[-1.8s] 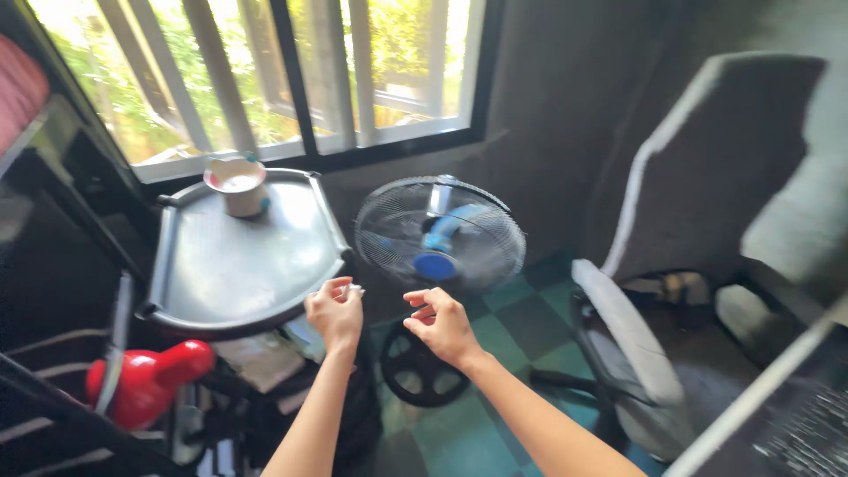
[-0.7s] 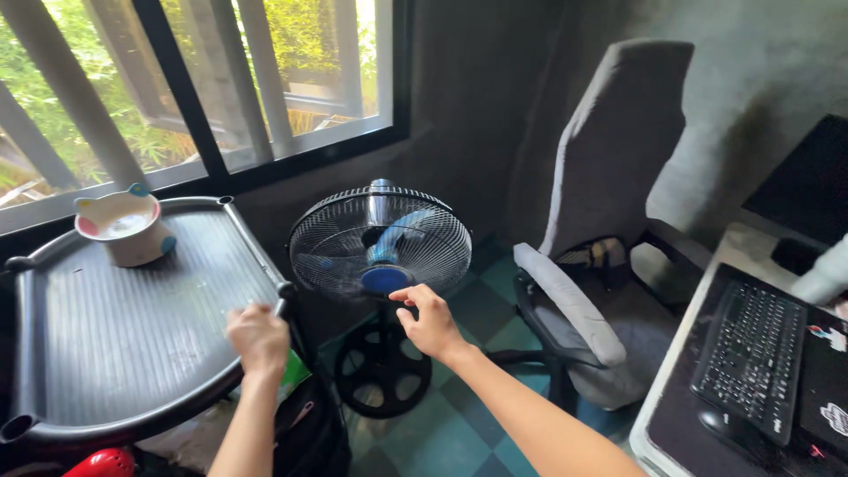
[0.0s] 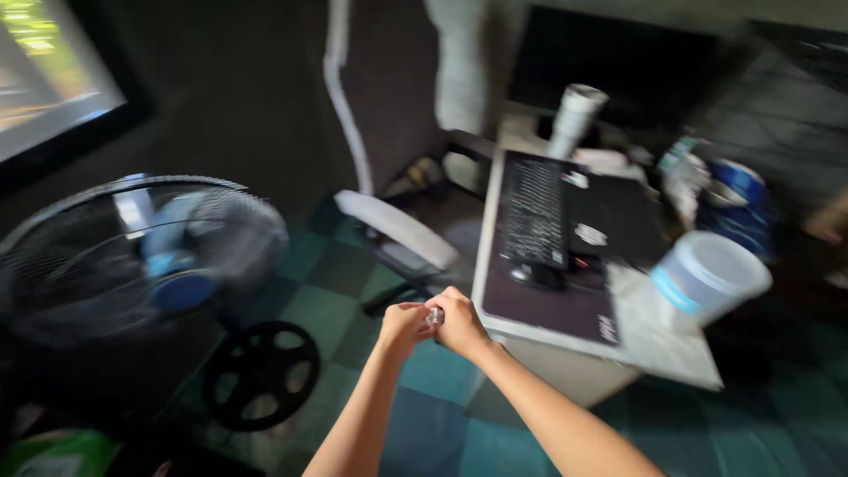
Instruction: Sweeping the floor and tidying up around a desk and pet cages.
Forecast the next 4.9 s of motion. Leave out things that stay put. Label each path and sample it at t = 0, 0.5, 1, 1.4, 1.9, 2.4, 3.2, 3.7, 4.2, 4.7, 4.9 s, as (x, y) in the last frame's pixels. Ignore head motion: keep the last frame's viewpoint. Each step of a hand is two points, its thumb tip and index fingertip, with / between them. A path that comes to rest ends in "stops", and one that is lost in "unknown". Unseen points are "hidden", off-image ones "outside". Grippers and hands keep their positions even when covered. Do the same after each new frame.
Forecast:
crumpled scrap of wrapper: (435, 315) (582, 407) outside outside outside outside hidden hidden hidden hidden hidden
translucent container with blue label: (702, 282) (702, 282) (702, 282) (702, 282) (702, 282) (705, 276) (734, 233) (813, 218) outside outside outside
left hand: (426, 309)/(429, 306) (601, 403)/(601, 400) outside/(693, 474) (723, 467)/(722, 461) (670, 366)/(659, 355) (669, 285)/(652, 268) (725, 276)/(696, 202) (817, 253)/(786, 177) outside outside outside
right hand: (432, 320)/(428, 305) (617, 414)/(614, 399) outside outside/(745, 476) (717, 389)/(756, 355) (676, 310)/(727, 282) (714, 260)/(761, 254) (801, 230)/outside outside outside outside

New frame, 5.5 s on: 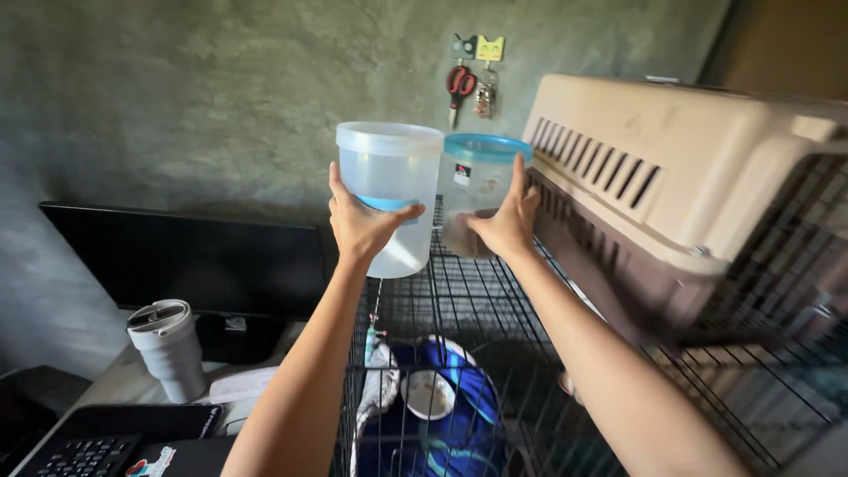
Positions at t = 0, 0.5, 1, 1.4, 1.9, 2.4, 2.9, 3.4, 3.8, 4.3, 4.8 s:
translucent container with blue label: (390, 196) (392, 157) (390, 160) (390, 164) (392, 188) stops
blue-lidded pet food container: (480, 193) (477, 175) (473, 177) (479, 177) (470, 169) (446, 228) stops
left hand: (417, 212)/(325, 166) (416, 175)/(345, 132) (419, 183)/(358, 148) (422, 191)/(357, 151) (390, 166)/(354, 151) (305, 187)/(302, 184) (205, 276)/(208, 270) outside outside outside outside
right hand: (460, 221)/(524, 155) (455, 167)/(513, 133) (449, 165)/(501, 136) (454, 167)/(507, 134) (455, 147)/(495, 116) (404, 173)/(409, 156) (353, 243)/(366, 222) (182, 438)/(186, 410) (278, 464)/(281, 443) outside outside

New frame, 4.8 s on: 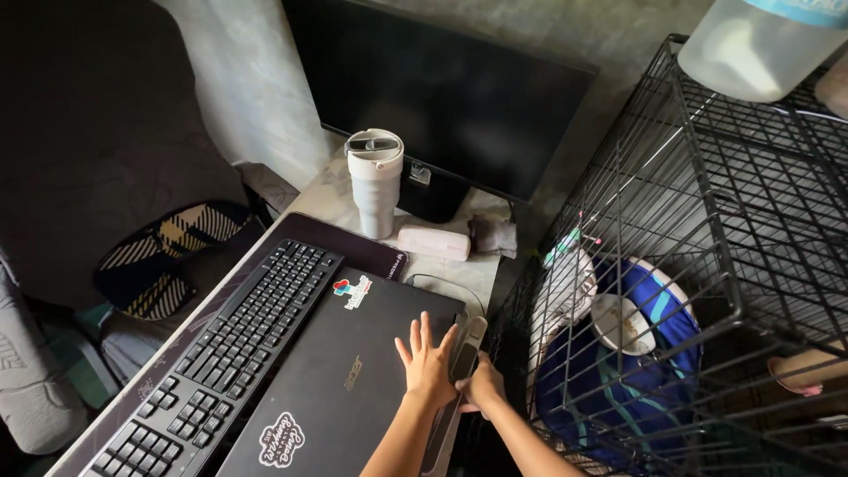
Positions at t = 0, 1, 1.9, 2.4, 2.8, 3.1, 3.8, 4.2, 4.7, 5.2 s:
metal laptop stand: (466, 358) (466, 352) (483, 332) stops
pale pink case: (433, 242) (433, 242) (433, 242) (433, 246) (430, 244) (425, 230) stops
small gray cloth: (494, 236) (494, 236) (494, 236) (494, 236) (494, 236) (494, 236) (494, 218) (498, 210) (435, 174) (412, 176)
left hand: (457, 391)/(452, 324) (455, 376)/(456, 317) (398, 330)/(385, 299) (339, 306)/(335, 291) (348, 288)/(341, 272) (367, 273)/(362, 258) (384, 264)/(378, 249) (395, 253)/(389, 238) (396, 249)/(389, 237) (361, 255)/(352, 242)
right hand: (459, 385)/(475, 350) (466, 338)/(465, 338) (431, 294)/(445, 271) (432, 268)/(440, 242) (439, 262)/(447, 230) (436, 250)/(440, 222) (493, 223)/(509, 234) (473, 219)/(482, 225) (455, 189)/(463, 180) (456, 196)/(461, 187)

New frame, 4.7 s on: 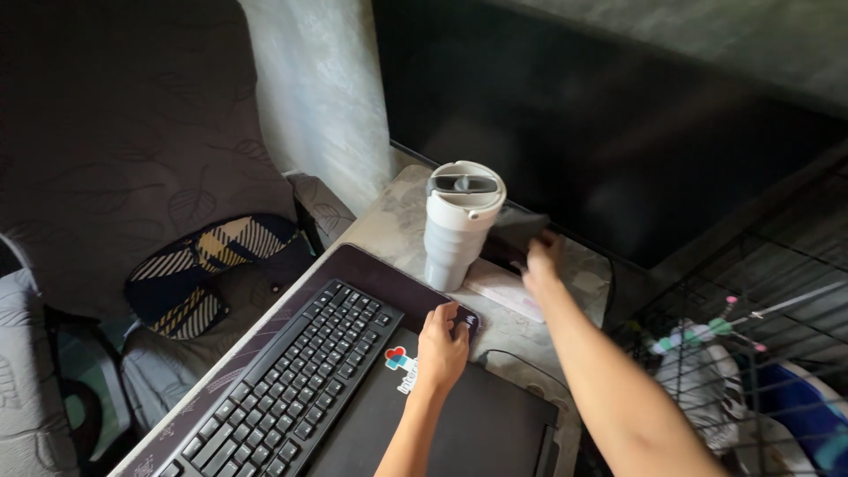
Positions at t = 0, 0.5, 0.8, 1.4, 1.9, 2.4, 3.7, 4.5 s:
small gray cloth: (521, 232) (495, 237) (495, 237) hidden hidden hidden hidden hidden
left hand: (462, 322)/(454, 304) (419, 327)/(410, 308) (339, 325)/(334, 314) outside outside unknown
right hand: (531, 240)/(541, 229) (534, 251)/(540, 240) (438, 295)/(427, 296) outside outside outside unknown

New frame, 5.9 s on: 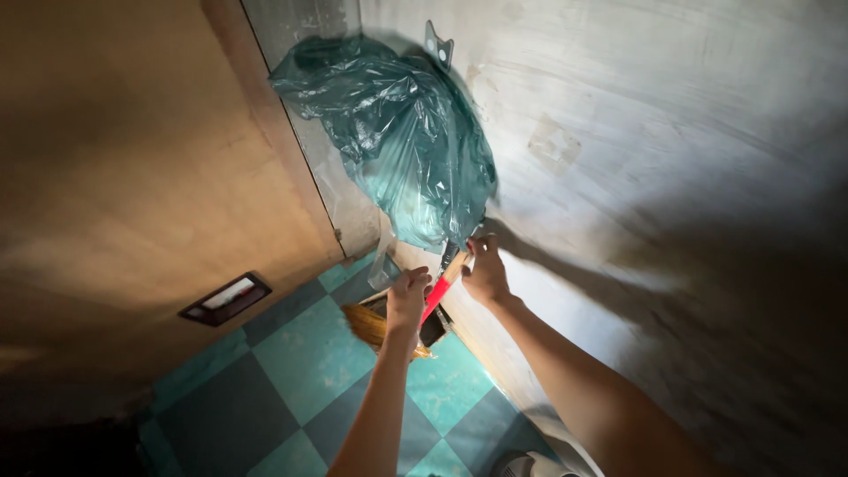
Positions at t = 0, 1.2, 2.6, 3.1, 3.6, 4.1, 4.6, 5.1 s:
red-handled broom: (431, 303) outside hidden hidden hidden hidden hidden hidden
left hand: (424, 278)/(429, 271) outside unknown
right hand: (463, 263)/(465, 242) outside unknown

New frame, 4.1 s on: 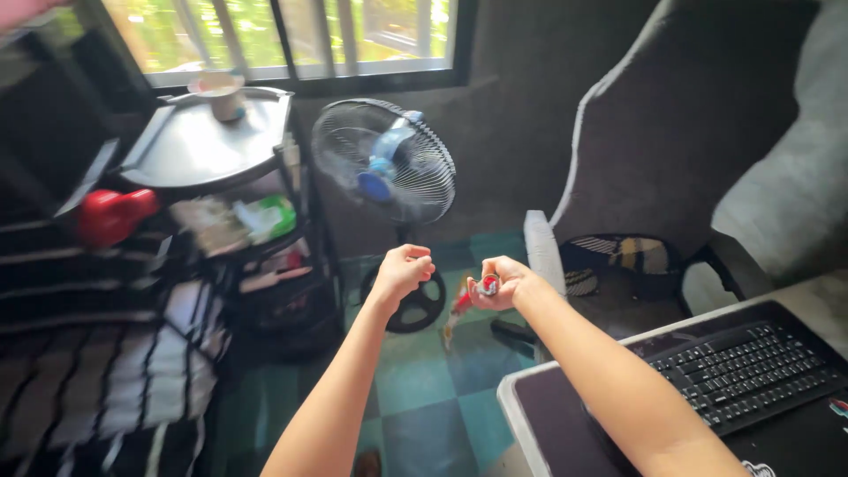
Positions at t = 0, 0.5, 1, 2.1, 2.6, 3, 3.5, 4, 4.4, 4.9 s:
red-handled broom: (461, 303) (479, 226) (501, 199) (489, 227) (549, 219) (538, 221) (571, 229) (582, 253) (519, 217) (517, 219)
left hand: (426, 260)/(428, 253) (490, 180)/(490, 189) (508, 175)/(506, 182) (518, 227)/(518, 237) (556, 213)/(552, 228) (537, 198)/(539, 205) (520, 201)/(524, 201) (508, 190)/(511, 192) (510, 200)/(513, 204) (504, 203)/(506, 207)
right hand: (480, 273)/(472, 284) (512, 212)/(508, 217) (512, 192)/(517, 194) (512, 215)/(510, 218) (541, 225)/(539, 228) (554, 233)/(552, 232) (564, 234)/(564, 236) (586, 257)/(582, 255) (524, 224)/(524, 225) (512, 225)/(510, 225)

